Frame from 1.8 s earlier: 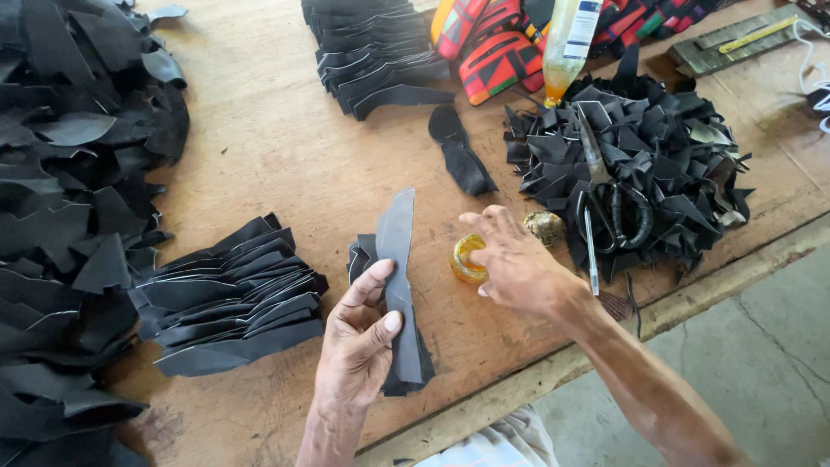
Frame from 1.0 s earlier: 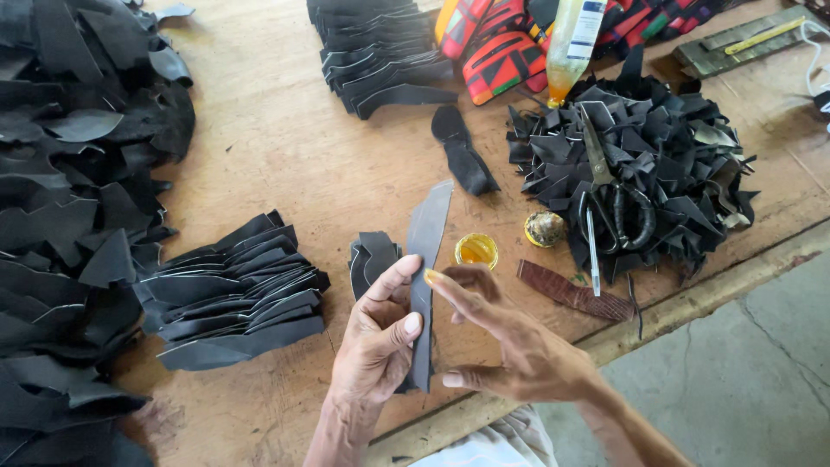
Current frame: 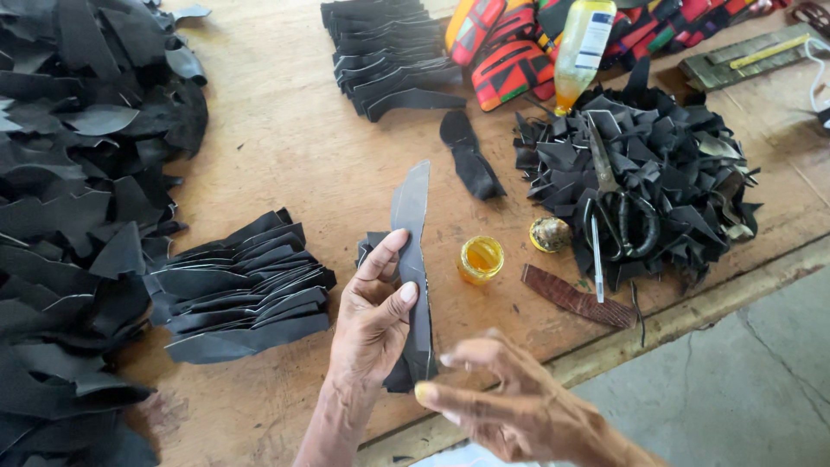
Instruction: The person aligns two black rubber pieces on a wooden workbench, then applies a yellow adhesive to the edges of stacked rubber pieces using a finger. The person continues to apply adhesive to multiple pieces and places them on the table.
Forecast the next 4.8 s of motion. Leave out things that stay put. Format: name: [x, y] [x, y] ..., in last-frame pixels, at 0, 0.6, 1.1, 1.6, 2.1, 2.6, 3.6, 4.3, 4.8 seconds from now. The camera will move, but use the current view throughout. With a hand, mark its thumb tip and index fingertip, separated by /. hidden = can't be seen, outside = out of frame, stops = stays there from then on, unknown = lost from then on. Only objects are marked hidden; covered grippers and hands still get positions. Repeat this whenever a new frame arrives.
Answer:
black rubber piece: [414, 270] [428, 287] [429, 291] [438, 312] [394, 196] [421, 156] [462, 161] stops
black rubber piece: [386, 265] [386, 265] [386, 265] [386, 265] [386, 265] [386, 265] [386, 265] [386, 265] [398, 305]
left hand: [411, 291]/[401, 237] [416, 310]/[420, 268] [422, 321]/[424, 256] [425, 346]/[436, 273] [381, 222]/[396, 210] [404, 174]/[414, 154] [448, 180]/[442, 138] [397, 284]/[363, 225] [394, 285]/[372, 232]
right hand: [442, 407]/[425, 375] [446, 323]/[442, 267] [446, 307]/[442, 271] [459, 272]/[468, 206] [543, 288]/[569, 239] [539, 303]/[561, 267] [527, 307]/[544, 268] [486, 306]/[476, 262] [501, 310]/[493, 268]

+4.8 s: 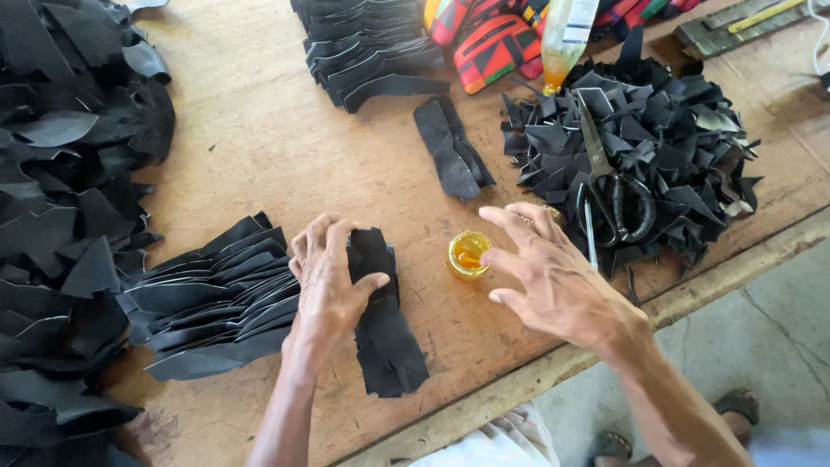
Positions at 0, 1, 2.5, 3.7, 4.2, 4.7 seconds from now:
black rubber piece: [383, 314] [394, 367] [392, 351] [394, 359] [405, 363] [413, 311]
left hand: [383, 283]/[357, 230] [392, 313]/[390, 263] [404, 290]/[391, 243] [412, 294]/[405, 245] [419, 306]/[415, 253] [404, 284]/[390, 242]
right hand: [494, 304]/[484, 261] [433, 365]/[426, 260] [464, 320]/[423, 320] [452, 324]/[421, 310] [444, 302]/[435, 255] [462, 332]/[464, 270]

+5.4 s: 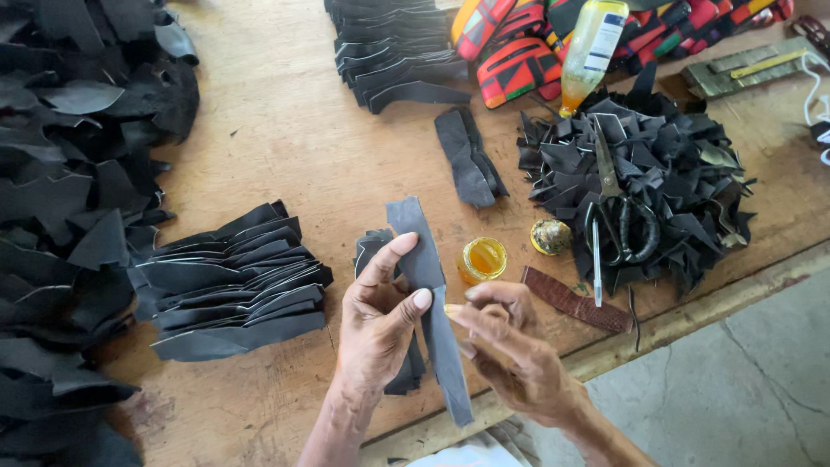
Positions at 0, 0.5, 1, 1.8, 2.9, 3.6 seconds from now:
black rubber piece: [432, 309] [429, 305] [414, 291] [430, 282] [415, 255] [380, 245]
left hand: [428, 297]/[412, 240] [414, 292]/[401, 251] [408, 291]/[402, 260] [418, 302]/[419, 262] [409, 269]/[400, 230] [381, 282]/[376, 228]
right hand: [464, 348]/[456, 314] [467, 353]/[459, 318] [485, 302]/[477, 263] [452, 381]/[448, 288] [464, 381]/[430, 360] [489, 353]/[479, 323]

